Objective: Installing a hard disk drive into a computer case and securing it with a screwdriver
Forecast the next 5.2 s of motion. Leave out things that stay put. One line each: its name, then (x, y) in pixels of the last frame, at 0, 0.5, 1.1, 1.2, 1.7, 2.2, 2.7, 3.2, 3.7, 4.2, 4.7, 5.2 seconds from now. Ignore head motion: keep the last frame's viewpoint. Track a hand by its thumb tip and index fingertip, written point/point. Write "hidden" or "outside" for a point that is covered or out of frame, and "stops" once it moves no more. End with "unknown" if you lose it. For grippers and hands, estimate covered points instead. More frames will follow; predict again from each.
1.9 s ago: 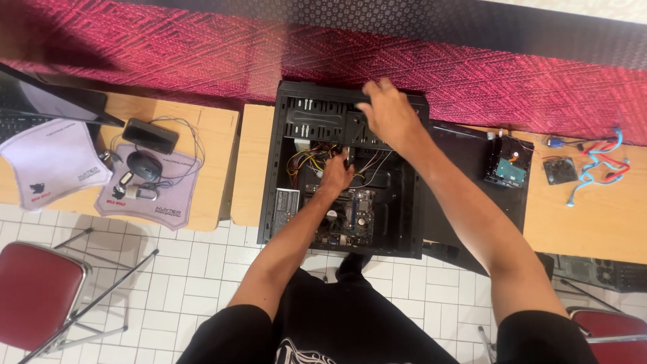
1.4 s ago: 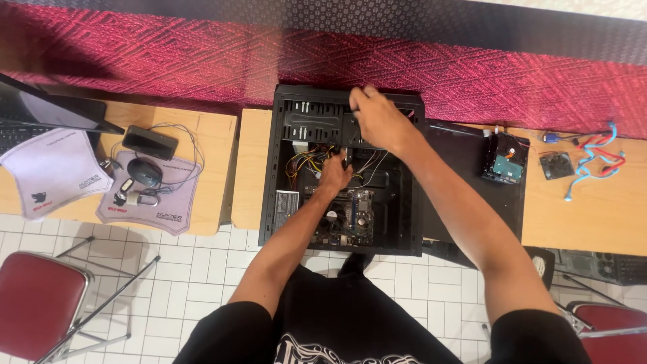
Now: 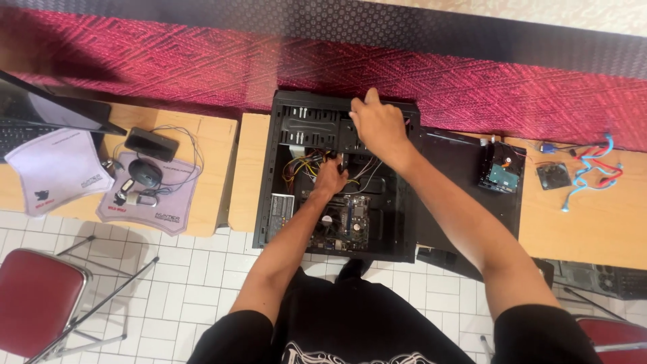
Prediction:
screwdriver with black and green handle: hidden hidden hidden hidden hidden hidden (388, 141) (484, 228) (486, 228) (473, 204) (476, 200) (469, 207)
left hand: (347, 170)/(344, 161) (348, 171)/(343, 161) (346, 170)/(341, 160) (346, 169)/(340, 158) (348, 161)/(341, 158) (348, 162)/(342, 158) (351, 162)/(343, 157) (352, 160)/(342, 156) (354, 161)/(341, 155) (356, 160)/(344, 156) (356, 160)/(344, 157) (361, 183)/(352, 168)
right hand: (353, 114)/(359, 114) (356, 117)/(363, 118) (352, 116)/(361, 115) (353, 112)/(366, 108) (357, 116)/(360, 106) (346, 116)/(358, 117) (398, 129)/(397, 137) (467, 233)/(465, 233) (470, 228)/(469, 236) (452, 208)/(459, 210) (463, 207)/(465, 213) (437, 199)/(440, 203)

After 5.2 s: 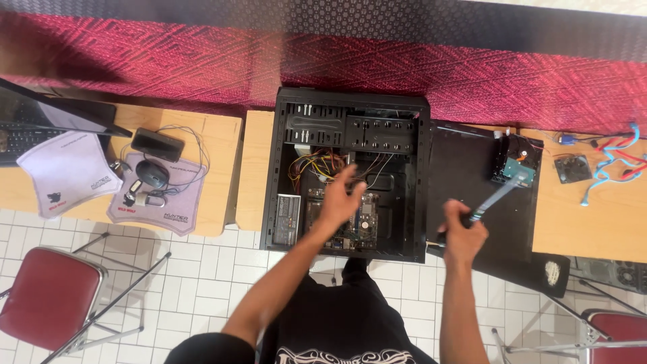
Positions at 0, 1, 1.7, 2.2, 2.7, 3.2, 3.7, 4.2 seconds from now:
screwdriver with black and green handle: (481, 209) (383, 209) (376, 224) (378, 224) (384, 227) (385, 225) (395, 152) (385, 126)
left hand: (367, 186)/(358, 169) (336, 190)/(340, 186) (339, 184)/(343, 182) (343, 188)/(344, 184) (347, 190)/(349, 187) (360, 180)/(364, 176) (371, 187)/(348, 186) (364, 170)/(337, 154)
right hand: (447, 201)/(451, 204) (384, 228)/(379, 218) (380, 241)/(375, 219) (383, 242)/(377, 220) (391, 248)/(386, 229) (388, 239)/(388, 238) (400, 165)/(409, 159) (392, 133)/(393, 127)

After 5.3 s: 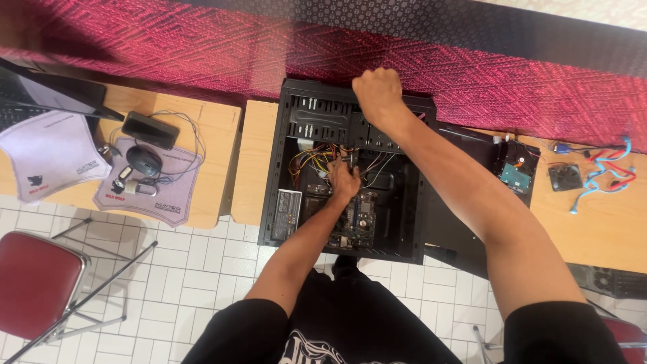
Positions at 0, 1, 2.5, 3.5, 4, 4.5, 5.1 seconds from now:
screwdriver with black and green handle: hidden (368, 111) (385, 112) hidden hidden (370, 113) (373, 114)
left hand: (356, 167)/(345, 147) (356, 167)/(342, 151) (337, 161)/(336, 162) (328, 190)/(325, 166) (352, 189)/(342, 172) (358, 168)/(346, 160) (356, 169)/(346, 160)
right hand: (374, 93)/(372, 101) (367, 82)/(372, 77) (383, 99)/(394, 97) (371, 107)/(367, 87) (358, 103)/(365, 84) (367, 104)/(368, 90) (358, 101)/(354, 96)

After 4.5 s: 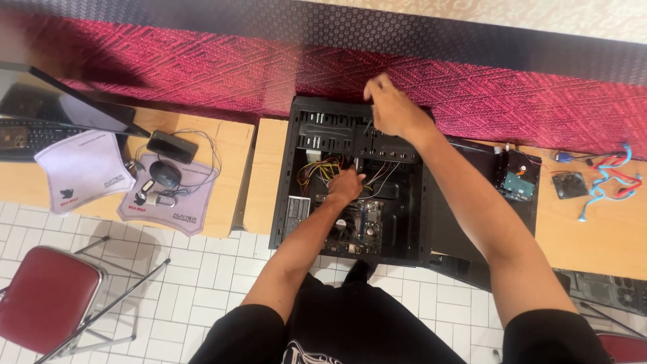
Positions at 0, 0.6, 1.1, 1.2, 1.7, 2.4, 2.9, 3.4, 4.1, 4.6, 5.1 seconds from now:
screwdriver with black and green handle: (373, 118) (376, 120) (378, 121) (381, 120) (373, 117) (372, 120) (377, 123) (376, 119) (507, 278) (505, 253) (490, 238)
left hand: (364, 175)/(353, 169) (362, 177)/(353, 169) (363, 176)/(354, 168) (364, 176)/(354, 168) (364, 175)/(355, 167) (363, 175)/(355, 167) (363, 176)/(355, 169) (362, 175)/(354, 168) (368, 173)/(370, 136) (353, 210)/(356, 182) (297, 204)/(280, 185)
right hand: (370, 110)/(370, 98) (361, 107)/(357, 103) (373, 110)/(388, 102) (376, 123)/(389, 104) (373, 115)/(383, 103) (374, 109)/(381, 101) (379, 121)/(385, 109) (380, 120)/(389, 115) (495, 260)/(489, 269) (493, 246)/(489, 248) (476, 230)/(475, 242)

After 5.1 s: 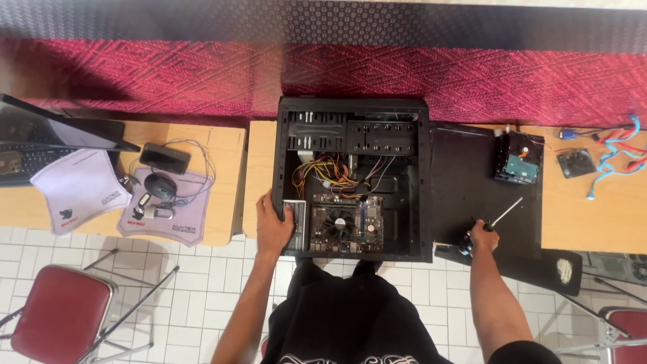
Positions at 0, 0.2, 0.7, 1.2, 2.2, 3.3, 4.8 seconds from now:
screwdriver with black and green handle: (493, 223) (487, 220) (500, 223) (465, 201) (440, 191) stops
hard disk drive with green circuit board: (522, 159) (522, 159) (522, 159) (522, 159) (517, 156) (518, 172) (381, 201)
left hand: (290, 207)/(271, 189) (289, 205)/(273, 190) (286, 205)/(271, 191) (286, 205)/(271, 191) (287, 199)/(271, 188) (288, 198)/(272, 188) (393, 196)/(391, 197)
right hand: (479, 217)/(479, 228) (470, 213)/(469, 221) (485, 212)/(486, 227) (454, 208)/(464, 205) (491, 174)/(529, 165) (527, 190)/(515, 184) (381, 238)/(385, 200)

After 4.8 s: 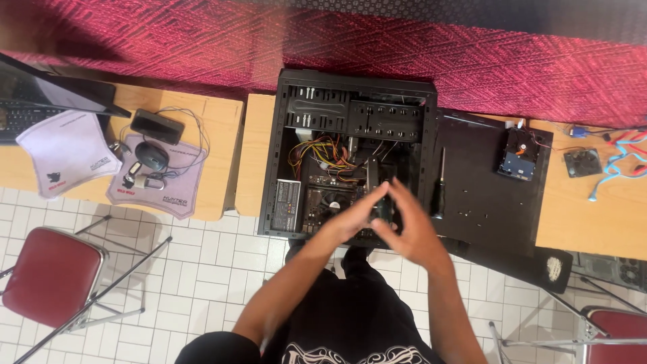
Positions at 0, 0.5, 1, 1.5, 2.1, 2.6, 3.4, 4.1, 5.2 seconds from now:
hard disk drive with green circuit board: (378, 190) (385, 175) (376, 165) (364, 159) (361, 151) (361, 152) (361, 149) (362, 150) (364, 163)
left hand: (392, 184)/(389, 185) (378, 167)/(380, 167) (363, 196)/(360, 174) (361, 199)/(358, 179) (360, 192)/(352, 173) (358, 178)/(353, 167) (352, 169)/(364, 167) (362, 147)/(368, 109) (364, 155)/(369, 109)
right hand: (374, 227)/(383, 188) (384, 197)/(391, 179) (377, 185)/(378, 171) (355, 176)/(363, 158) (350, 158)/(362, 142) (351, 171)/(364, 143) (357, 163)/(368, 137) (361, 167)/(373, 139) (356, 192)/(366, 164)

